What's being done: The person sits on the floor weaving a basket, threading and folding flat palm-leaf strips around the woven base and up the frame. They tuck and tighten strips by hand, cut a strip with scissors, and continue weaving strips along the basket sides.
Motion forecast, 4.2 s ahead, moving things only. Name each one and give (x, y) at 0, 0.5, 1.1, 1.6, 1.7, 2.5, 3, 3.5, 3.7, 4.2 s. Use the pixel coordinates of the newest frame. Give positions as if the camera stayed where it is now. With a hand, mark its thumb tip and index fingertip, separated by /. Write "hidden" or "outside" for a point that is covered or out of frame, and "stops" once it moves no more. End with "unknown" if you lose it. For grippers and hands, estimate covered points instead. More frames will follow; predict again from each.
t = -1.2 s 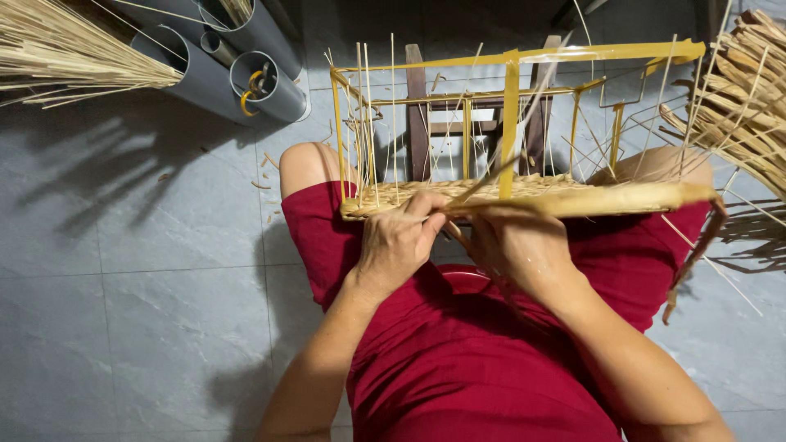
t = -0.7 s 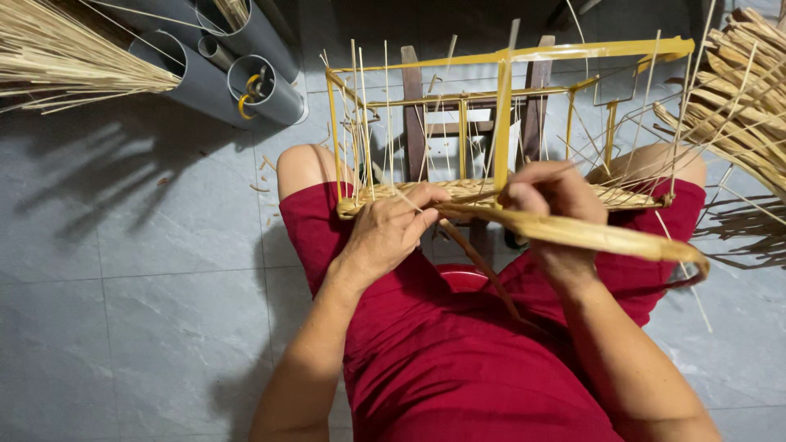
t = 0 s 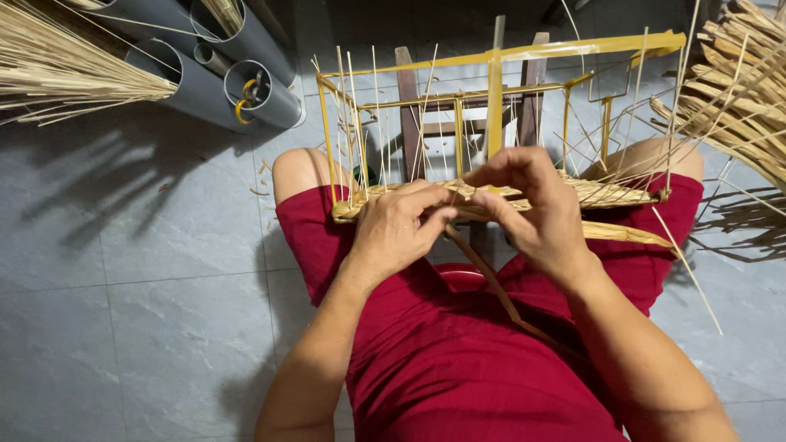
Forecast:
wide golden palm-leaf strip: (596, 231) (607, 265) (620, 258) (594, 238) (625, 272) (625, 272) (625, 272) (625, 272) (625, 272) (658, 266)
narrow brownish palm-leaf strip: (504, 298) (504, 298) (504, 298) (538, 262) (619, 236) (493, 89) (653, 215) (653, 253) (656, 238) (669, 221)
left hand: (448, 210)/(452, 191) (445, 202)/(447, 199) (447, 206)/(444, 191) (442, 198)/(434, 191) (441, 201)/(439, 193) (445, 190)/(443, 187) (471, 199)/(465, 194) (461, 212)/(455, 191) (468, 199)/(469, 191) (464, 200)/(469, 192)
right hand: (480, 197)/(492, 169) (487, 223)/(508, 214) (496, 224)/(525, 217) (510, 270)/(514, 256) (533, 244)/(532, 225) (490, 218)/(474, 205) (508, 206)/(515, 195) (517, 218)/(519, 205) (533, 228)/(532, 215) (508, 244)/(510, 226)

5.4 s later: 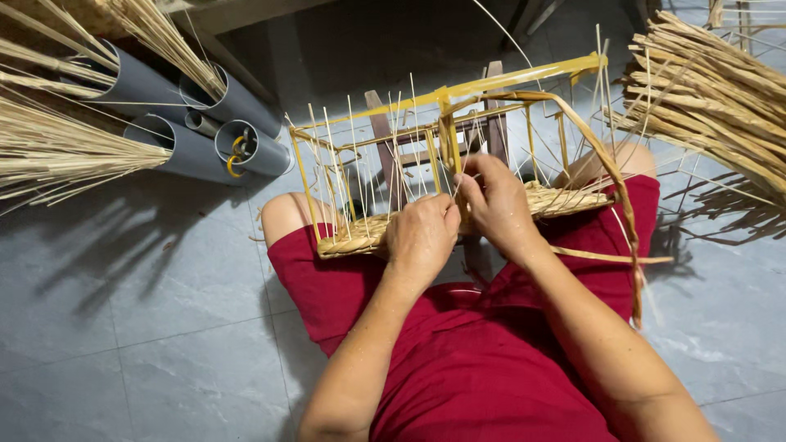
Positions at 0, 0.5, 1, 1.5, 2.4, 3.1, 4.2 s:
yellow-framed woven basket: (452, 166) (456, 167) (457, 166) (459, 166) (461, 163) (471, 163) (469, 161)
wide golden palm-leaf strip: (577, 120) (521, 118) (420, 102) (475, 132) (530, 222) (621, 208) (619, 211)
left hand: (455, 206)/(448, 212) (452, 205)/(453, 206) (466, 248)/(452, 204) (462, 240)/(457, 211) (458, 238)/(457, 216) (303, 146)/(299, 132) (304, 116)/(318, 132)
right hand: (453, 165)/(457, 147) (461, 159)/(450, 150) (493, 161)/(480, 144) (544, 170)/(536, 154) (584, 252)/(567, 241) (676, 228)/(674, 223) (663, 218)/(650, 222)

